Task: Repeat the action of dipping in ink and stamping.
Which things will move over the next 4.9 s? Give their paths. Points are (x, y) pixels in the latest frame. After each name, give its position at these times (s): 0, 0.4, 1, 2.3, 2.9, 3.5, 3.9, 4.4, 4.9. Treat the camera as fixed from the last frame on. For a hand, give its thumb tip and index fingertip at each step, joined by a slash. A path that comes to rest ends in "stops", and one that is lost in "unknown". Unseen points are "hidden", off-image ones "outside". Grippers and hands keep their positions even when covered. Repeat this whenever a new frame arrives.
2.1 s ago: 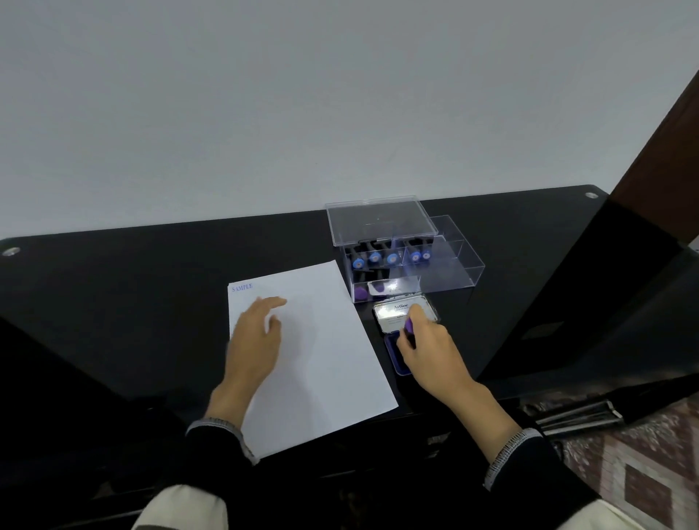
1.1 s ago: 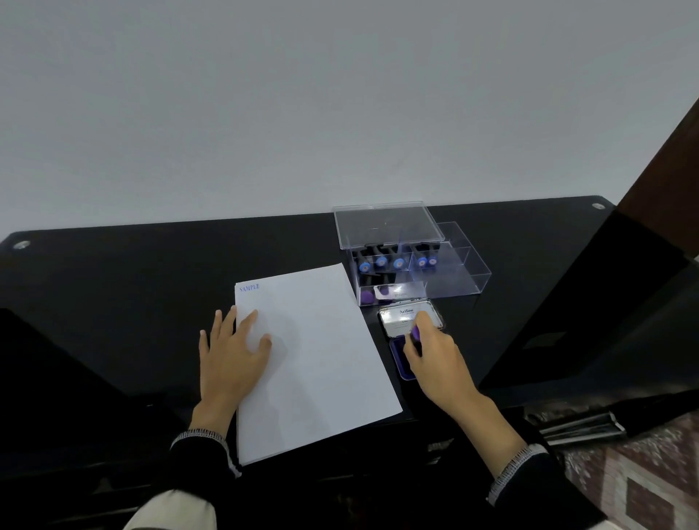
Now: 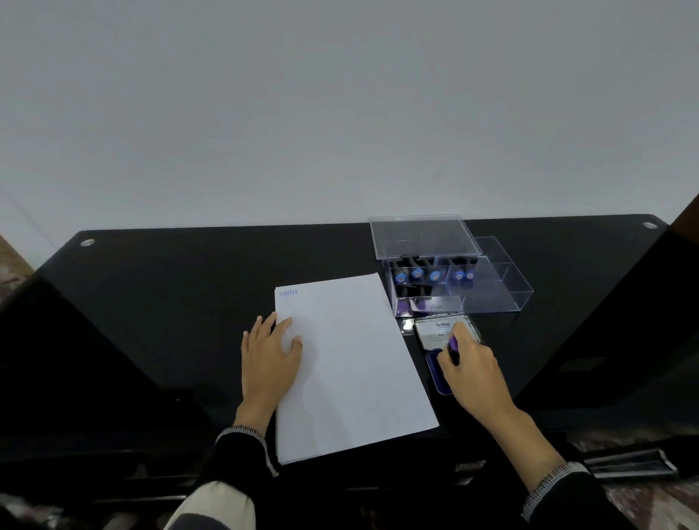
purple-handled rubber stamp: (453, 348) (448, 341) (314, 282) (285, 285) stops
left hand: (295, 335)/(287, 316) (292, 335)/(286, 316) (278, 321)/(280, 310) (277, 322)/(272, 302) (277, 321)/(272, 301) (274, 318)/(265, 301) stops
right hand: (445, 350)/(454, 352) (442, 343)/(450, 344) (307, 280)/(314, 276) (275, 286)/(282, 280) (278, 286)/(286, 279) (277, 286)/(283, 280) (277, 286)/(283, 280) (278, 285)/(284, 280) (279, 293)/(283, 282)

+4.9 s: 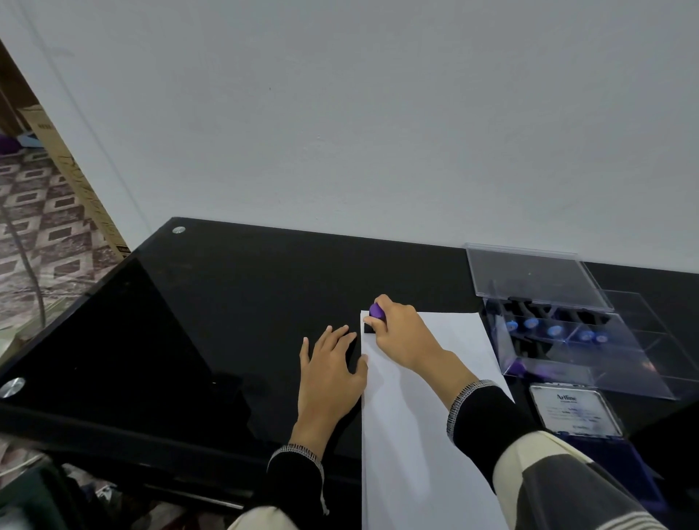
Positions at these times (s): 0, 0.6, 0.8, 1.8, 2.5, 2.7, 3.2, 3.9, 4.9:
purple-handled rubber stamp: (375, 315) (375, 313) (375, 311) (375, 317) (376, 314) (376, 312) (387, 310) (433, 334) (636, 371)
left hand: (362, 351)/(352, 326) (362, 351)/(352, 326) (362, 350)/(352, 326) (362, 351)/(352, 326) (362, 351)/(352, 326) (362, 351)/(352, 326) (363, 351)/(352, 326) (364, 353)/(361, 330) (507, 377)/(509, 338)
right hand: (367, 320)/(372, 308) (368, 316)/(372, 305) (367, 312)/(373, 304) (368, 324)/(373, 309) (368, 321)/(372, 306) (368, 316)/(372, 304) (381, 303)/(384, 304) (446, 326)/(434, 334) (654, 368)/(644, 367)

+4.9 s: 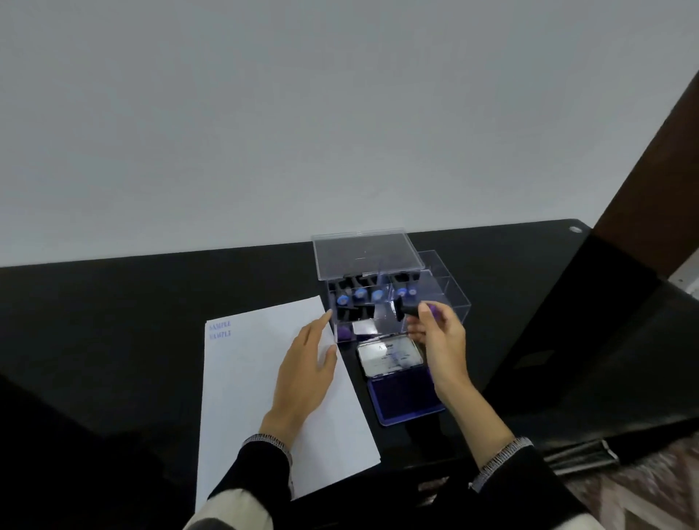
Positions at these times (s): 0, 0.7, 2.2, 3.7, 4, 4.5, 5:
purple-handled rubber stamp: (417, 310) (381, 304) hidden (383, 312) stops
purple-handled rubber stamp: (359, 320) (359, 320) (357, 319) (407, 362) (412, 366) (408, 362) (415, 365)
left hand: (332, 344)/(328, 311) (328, 349)/(331, 309) (328, 354)/(329, 310) (390, 419)/(373, 368) (390, 418)/(374, 367) (212, 367)/(216, 345) (216, 381)/(201, 357)
right hand: (421, 305)/(417, 306) (375, 295)/(380, 294) (355, 289)/(366, 293) (402, 353)/(410, 358) (406, 357)/(415, 364) (402, 352)/(409, 358) (408, 373)/(416, 370)

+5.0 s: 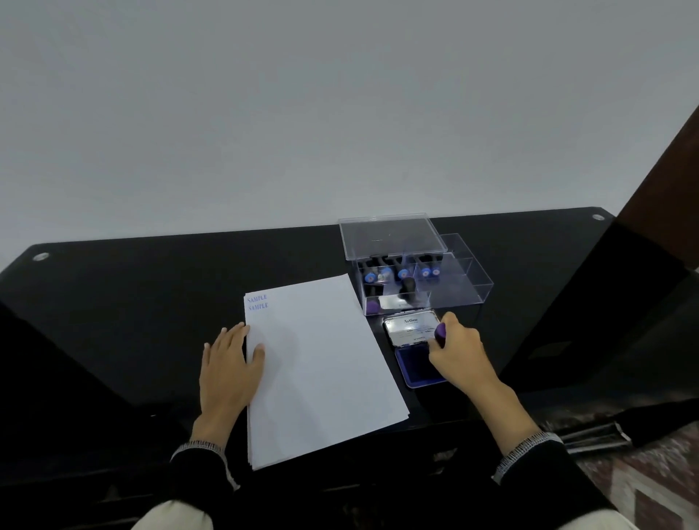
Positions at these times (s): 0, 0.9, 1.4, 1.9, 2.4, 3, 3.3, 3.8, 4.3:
purple-handled rubber stamp: (440, 334) (432, 337) (436, 334) (437, 336) (402, 317) (331, 309) (270, 284) (260, 296) (257, 299)
right hand: (433, 343)/(441, 339) (430, 345)/(432, 332) (430, 343)/(434, 331) (432, 344)/(438, 337) (393, 321)/(400, 321) (331, 301)/(330, 306) (262, 281)/(269, 275) (251, 298)/(258, 286) (247, 302)/(255, 290)

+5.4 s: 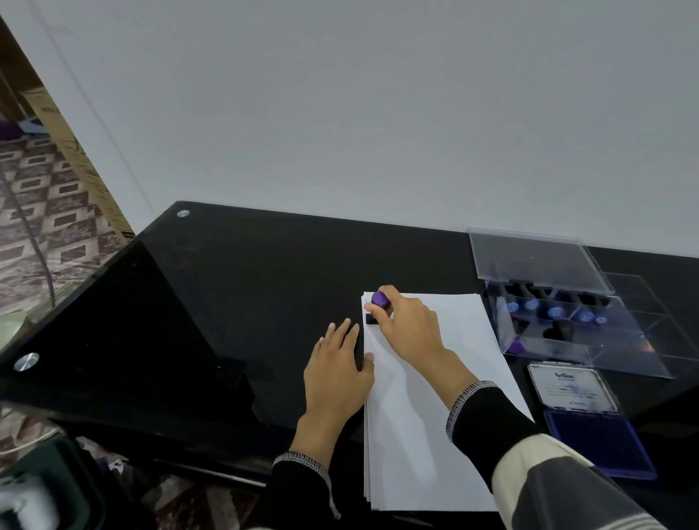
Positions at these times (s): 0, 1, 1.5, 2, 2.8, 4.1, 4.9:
purple-handled rubber stamp: (378, 304) (378, 305) (379, 299) (437, 302) (559, 357) (599, 430) (614, 436)
left hand: (368, 346)/(352, 317) (368, 349)/(354, 319) (369, 350)/(354, 320) (369, 351)/(355, 321) (383, 355)/(383, 344) (562, 463)/(554, 428) (372, 361)/(375, 348)
right hand: (370, 303)/(381, 287) (370, 305)/(380, 289) (371, 294)/(380, 289) (450, 289)/(440, 296) (561, 351)/(554, 353) (584, 425)/(597, 429) (611, 422)/(602, 424)

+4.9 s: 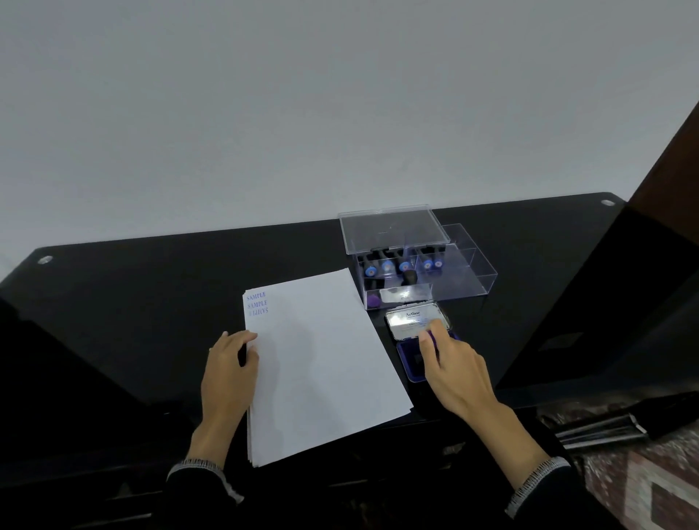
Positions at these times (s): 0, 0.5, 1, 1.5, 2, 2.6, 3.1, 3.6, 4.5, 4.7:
purple-handled rubber stamp: (429, 344) (432, 345) (432, 344) (429, 336) (430, 342) (435, 339) (429, 334) (276, 299) (258, 304) (258, 304)
left hand: (251, 347)/(255, 335) (250, 349)/(247, 335) (251, 350)/(247, 334) (251, 351)/(246, 335) (250, 351)/(247, 335) (245, 339)/(246, 330) (244, 337)/(245, 326) (246, 334)/(244, 319) stops
right hand: (423, 334)/(424, 339) (419, 341)/(421, 340) (419, 340)/(420, 339) (419, 329)/(421, 334) (421, 338)/(422, 340) (425, 333)/(424, 340) (417, 326)/(417, 333) (271, 300)/(273, 294) (252, 307)/(256, 297) (253, 308)/(257, 298)

